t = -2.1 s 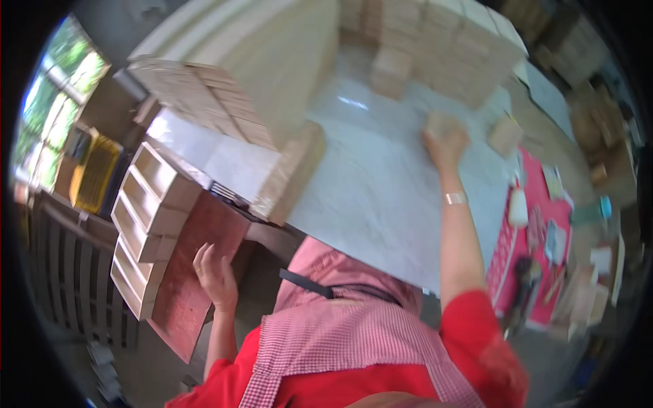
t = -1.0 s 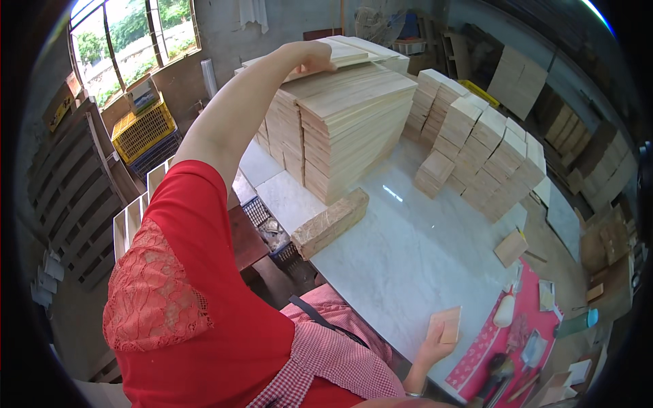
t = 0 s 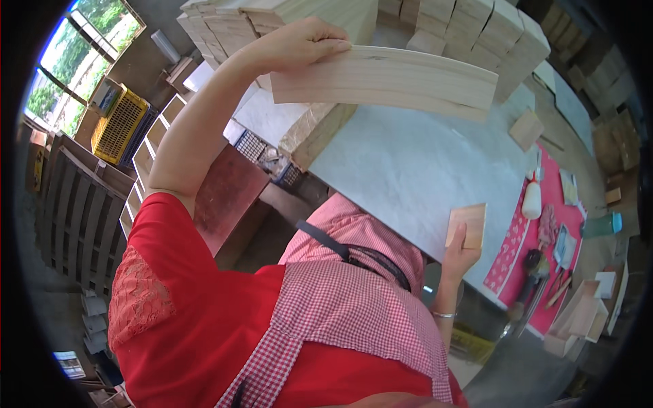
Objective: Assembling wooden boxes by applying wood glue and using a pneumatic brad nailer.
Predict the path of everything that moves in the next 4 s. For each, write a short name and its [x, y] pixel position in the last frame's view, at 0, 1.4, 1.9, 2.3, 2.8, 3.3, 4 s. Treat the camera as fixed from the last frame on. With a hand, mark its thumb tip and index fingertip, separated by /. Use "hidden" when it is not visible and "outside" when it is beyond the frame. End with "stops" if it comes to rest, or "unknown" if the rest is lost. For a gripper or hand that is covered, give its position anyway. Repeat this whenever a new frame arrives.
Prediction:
small square wooden end panel: [467, 225] [456, 224] [453, 224] [444, 218] [427, 197] [423, 198] [420, 199]
long wooden board: [386, 80] [354, 145] [353, 142] [360, 150] [371, 156] stops
left hand: [348, 46]/[334, 54] [347, 213]/[348, 205] [407, 203]/[429, 165] [412, 211]/[439, 170] [416, 216]/[448, 169] [414, 214]/[445, 170] [413, 219]/[442, 171]
right hand: [462, 224]/[464, 224] [450, 222]/[453, 220] [447, 222]/[449, 220] [434, 220]/[447, 206] [410, 205]/[440, 185] stops

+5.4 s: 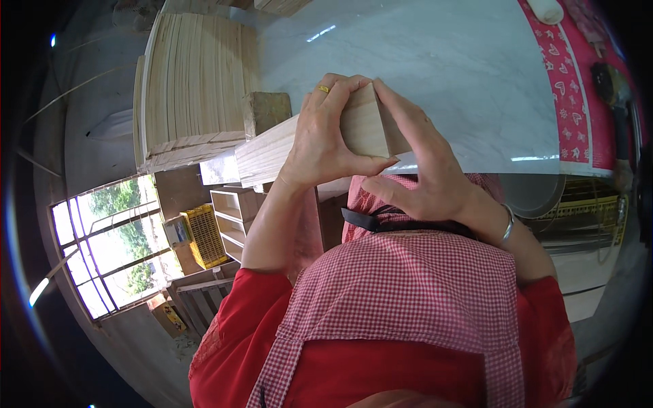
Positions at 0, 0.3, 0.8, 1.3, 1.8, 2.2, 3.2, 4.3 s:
small square wooden end panel: [392, 124] [393, 119] [382, 136] [372, 154] [361, 171] [361, 170] hidden [351, 170]
long wooden board: [301, 141] [303, 137] [304, 142] [317, 121] [319, 118] [322, 117] [319, 122] [316, 126]
pneumatic brad nailer: [612, 102] [612, 102] [612, 102] hidden [514, 111] [448, 116] [385, 51] [472, 23]
left hand: [387, 156]/[366, 83] [390, 153]/[367, 78] [400, 148]/[372, 81] [412, 131]/[381, 64] [411, 132]/[380, 66] [413, 127]/[382, 65] [412, 135]/[376, 82] [408, 132]/[365, 67]
right hand: [371, 182]/[386, 92] [423, 197]/[412, 138] [588, 110]/[606, 89] unknown

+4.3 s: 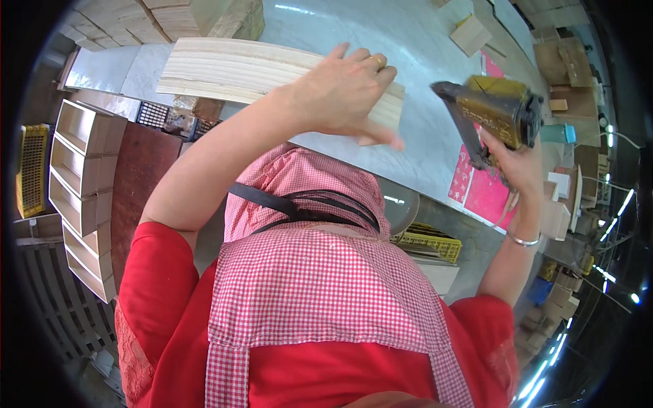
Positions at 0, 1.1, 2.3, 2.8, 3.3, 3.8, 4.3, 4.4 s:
small square wooden end panel: [367, 140] [258, 88] [260, 99] [260, 99] [239, 95] hidden hidden hidden
long wooden board: [281, 76] [347, 94] [347, 97] [347, 97] [344, 93] [375, 92] stops
pneumatic brad nailer: [493, 117] [503, 187] stops
small square wooden end panel: [470, 35] [470, 35] [490, 153] [458, 170] [447, 171] [421, 135] stops
left hand: [384, 134]/[385, 70] [310, 92]/[310, 87] [452, 147]/[441, 138] [434, 160]/[427, 154] [405, 146]/[418, 101] [413, 158]/[446, 110] stops
right hand: [480, 134]/[494, 113] [465, 48]/[499, 60] [472, 175]/[490, 116] [440, 190]/[463, 144] [422, 187]/[456, 148] [400, 159]/[431, 112] stops

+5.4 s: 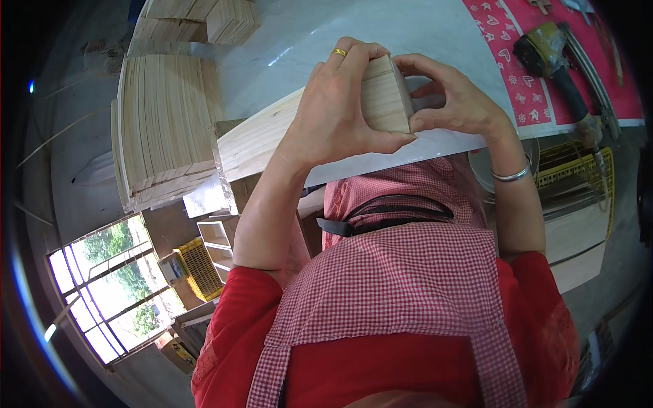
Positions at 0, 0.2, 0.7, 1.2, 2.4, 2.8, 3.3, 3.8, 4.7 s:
long wooden board: [304, 120] [304, 119] [300, 121] [304, 123] [288, 128] [283, 132] stops
pneumatic brad nailer: [559, 69] [559, 69] [559, 69] [559, 69] [563, 65] [574, 47] [532, 73] [505, 69] outside
small square wooden end panel: [404, 94] [403, 93] [404, 101] [406, 102] hidden [409, 125] [413, 122] [414, 123] [410, 131]
left hand: [402, 135]/[385, 55] [398, 134]/[383, 56] [398, 131]/[382, 57] [403, 135]/[383, 58] [413, 121]/[390, 49] [417, 112]/[392, 44] [419, 115]/[393, 39] [420, 113]/[395, 39] [423, 122]/[380, 67]
right hand: [409, 131]/[390, 60] [406, 128]/[388, 56] [399, 183]/[403, 88] [382, 151]/[399, 72] [566, 95]/[577, 67] [576, 80]/[586, 75] [544, 134]/[547, 83] [521, 135]/[518, 65] [476, 41]/outside

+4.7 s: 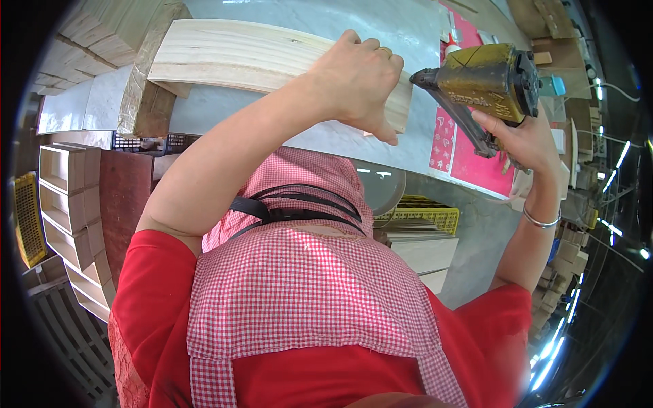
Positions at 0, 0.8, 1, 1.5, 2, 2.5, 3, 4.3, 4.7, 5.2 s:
small square wooden end panel: [174, 89] [172, 27] [196, 49] [195, 57] [181, 65] [168, 69] [175, 64] [182, 64] [187, 62] hidden
long wooden board: [278, 59] [289, 78] [294, 89] [290, 94] [285, 88] [272, 86] [254, 86] [286, 93] [291, 93] hidden
pneumatic brad nailer: [482, 90] [482, 127] [475, 129] [467, 127] stops
small square wooden end panel: [368, 133] [425, 68] [413, 101] [405, 107] [409, 108] [411, 107] [414, 105] [401, 106] [403, 105] hidden
white glue bottle with red nozzle: [451, 46] [451, 46] [451, 46] [454, 58] [519, 71] [296, 51] [215, 80] [476, 122] [480, 162] [480, 145]
left hand: [386, 132]/[378, 75] [320, 100]/[325, 84] [320, 127]/[323, 115] [339, 133]/[343, 90] [351, 134]/[357, 104] [335, 129]/[325, 90] [337, 130]/[325, 91] [321, 120]/[311, 72] [315, 119]/[309, 69] unknown
right hand: [475, 115]/[484, 91] [477, 147]/[491, 128] [467, 147]/[483, 133] [446, 64]/[464, 63] [528, 87]/[520, 77] [351, 56]/[371, 25] [262, 102]/[293, 32] [518, 159]/[513, 125] [505, 183]/[513, 155] [497, 163]/[509, 139]

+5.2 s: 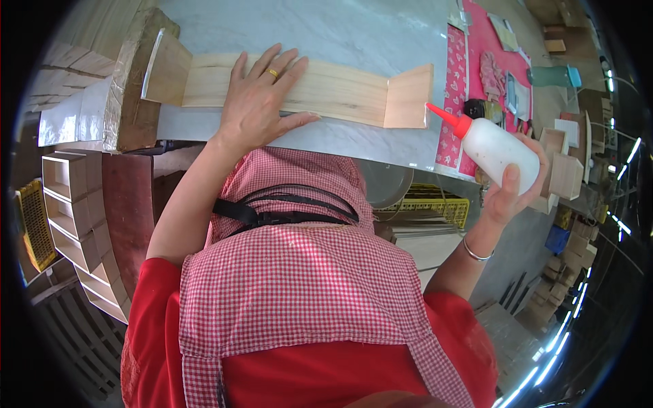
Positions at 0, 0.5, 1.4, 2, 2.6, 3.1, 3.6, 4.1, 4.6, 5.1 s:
white glue bottle with red nozzle: [496, 152] [499, 124] [477, 56] [469, 49] stops
long wooden board: hidden hidden hidden hidden hidden hidden outside [422, 47] [330, 35] [311, 55]
right hand: [512, 167]/[526, 138] [512, 131]/[527, 114] [475, 53]/[489, 68] [468, 71]/[478, 69] [471, 116]/[482, 111] [468, 113]/[479, 104] [495, 40]/[488, 21] [510, 91]/[493, 59] [501, 93]/[486, 66] [388, 121]/[419, 85]

